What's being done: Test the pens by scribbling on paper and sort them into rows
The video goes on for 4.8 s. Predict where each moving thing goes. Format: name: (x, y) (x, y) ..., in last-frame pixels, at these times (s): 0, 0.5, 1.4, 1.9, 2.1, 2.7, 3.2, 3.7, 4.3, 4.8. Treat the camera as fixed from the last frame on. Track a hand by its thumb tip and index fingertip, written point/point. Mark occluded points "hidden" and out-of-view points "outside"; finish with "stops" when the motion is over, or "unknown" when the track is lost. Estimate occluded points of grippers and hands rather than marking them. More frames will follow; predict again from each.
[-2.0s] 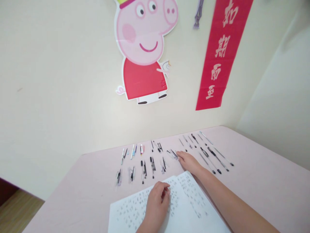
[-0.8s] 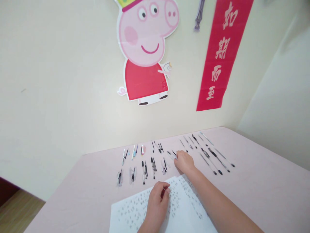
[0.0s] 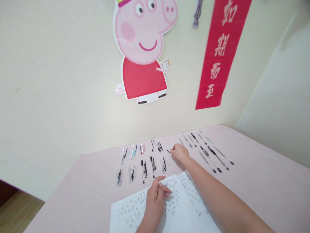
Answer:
white translucent pen grip section: (166, 164) (159, 173) (157, 176) (157, 177) (158, 177) (155, 178) (152, 175) stops
left hand: (164, 182)/(165, 179) (162, 178)/(158, 175) (159, 177)/(160, 182) (160, 177)/(160, 182) (160, 177)/(160, 182) (160, 177)/(158, 177) (154, 178)/(153, 176) stops
right hand: (172, 150)/(173, 151) (161, 168)/(163, 170) (177, 162)/(172, 156) (178, 160)/(176, 163) (178, 162)/(176, 160) (179, 161)/(177, 162) (170, 163)/(168, 164) (162, 172)/(164, 169) (163, 169)/(165, 169) (175, 156)/(172, 154)

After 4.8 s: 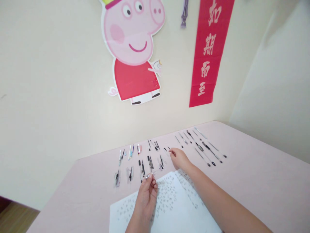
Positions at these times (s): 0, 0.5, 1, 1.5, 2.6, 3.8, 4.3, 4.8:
short black pen part: (165, 150) (165, 149) (165, 150) (165, 149) (164, 163) (159, 172) (157, 173) (156, 172)
right hand: (171, 153)/(168, 152) (168, 150)/(165, 149) (168, 149)/(166, 151) (167, 150)/(165, 151) (166, 162)/(165, 162) (160, 171)/(164, 170) (159, 171)/(164, 171) (175, 158)/(172, 155)

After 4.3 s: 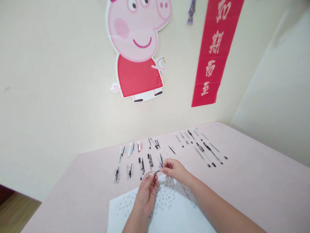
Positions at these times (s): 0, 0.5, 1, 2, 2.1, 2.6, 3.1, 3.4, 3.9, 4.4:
black ink refill: (172, 150) (171, 149) (174, 153) (171, 150) (171, 152) (167, 156) (165, 159) (164, 162) (161, 164) (160, 166)
right hand: (159, 170)/(164, 170) (175, 157)/(172, 154) (178, 158)/(178, 160) (170, 156)/(170, 156) (168, 156)/(168, 156) (163, 160)/(164, 160) (162, 162)/(161, 162) (161, 164)/(160, 163) (159, 167)/(157, 168) (159, 171)/(155, 167)

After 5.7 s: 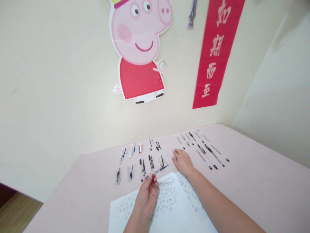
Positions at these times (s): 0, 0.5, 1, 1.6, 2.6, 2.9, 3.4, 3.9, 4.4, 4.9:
black ink refill: (162, 169) (162, 169) (161, 169) (155, 165) stops
clear pen barrel: (173, 150) (173, 151) (175, 151) (162, 156) (162, 160) (164, 155) (167, 160) (170, 155) stops
left hand: (152, 176)/(152, 175) (152, 176)/(152, 175) (152, 176)/(152, 176) (147, 176)/(145, 174) stops
right hand: (173, 157)/(173, 151) (175, 155)/(171, 153) (177, 153)/(172, 150) (164, 157)/(162, 154) (160, 160)/(159, 158) (165, 154)/(162, 155) (168, 161)/(165, 156) (172, 157)/(168, 153) (172, 155)/(172, 154) (168, 154)/(165, 147)

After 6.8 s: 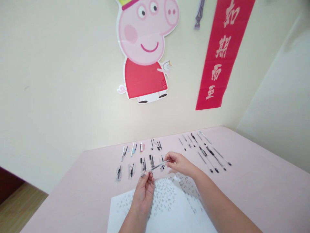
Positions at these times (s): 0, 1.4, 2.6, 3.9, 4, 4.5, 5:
right hand: (166, 164)/(166, 163) (164, 164)/(165, 162) (165, 160)/(169, 165) (164, 163)/(169, 166) (164, 162)/(169, 167) (164, 162)/(169, 167) (167, 160)/(171, 167)

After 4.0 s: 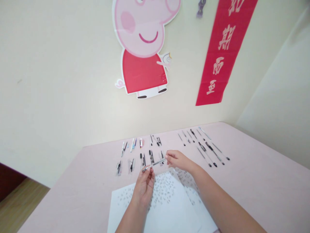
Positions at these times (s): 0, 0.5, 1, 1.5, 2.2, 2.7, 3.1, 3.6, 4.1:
white translucent pen grip section: (147, 168) (147, 167) (149, 168) (148, 167) (148, 168) (148, 167) (158, 171) (161, 179) (161, 180)
black ink refill: (157, 162) (158, 162) (159, 162) (158, 162) (158, 162) (157, 162) (161, 167) (165, 175) (165, 175)
clear pen barrel: (161, 161) (161, 160) (163, 160) (161, 160) (162, 160) (161, 158) (164, 165) (167, 172) (168, 172)
left hand: (150, 169)/(149, 167) (150, 169)/(149, 167) (152, 170)/(150, 167) (150, 169)/(149, 167) (151, 169)/(149, 167) (150, 169)/(148, 167) (157, 172)/(157, 166) (161, 179)/(162, 175) (163, 180)/(164, 177)
right hand: (164, 157)/(169, 162) (164, 157)/(168, 161) (166, 155)/(171, 162) (164, 156)/(169, 162) (164, 154)/(169, 161) (165, 156)/(161, 154) (167, 167)/(161, 164) (170, 173)/(165, 169) (170, 172)/(165, 167)

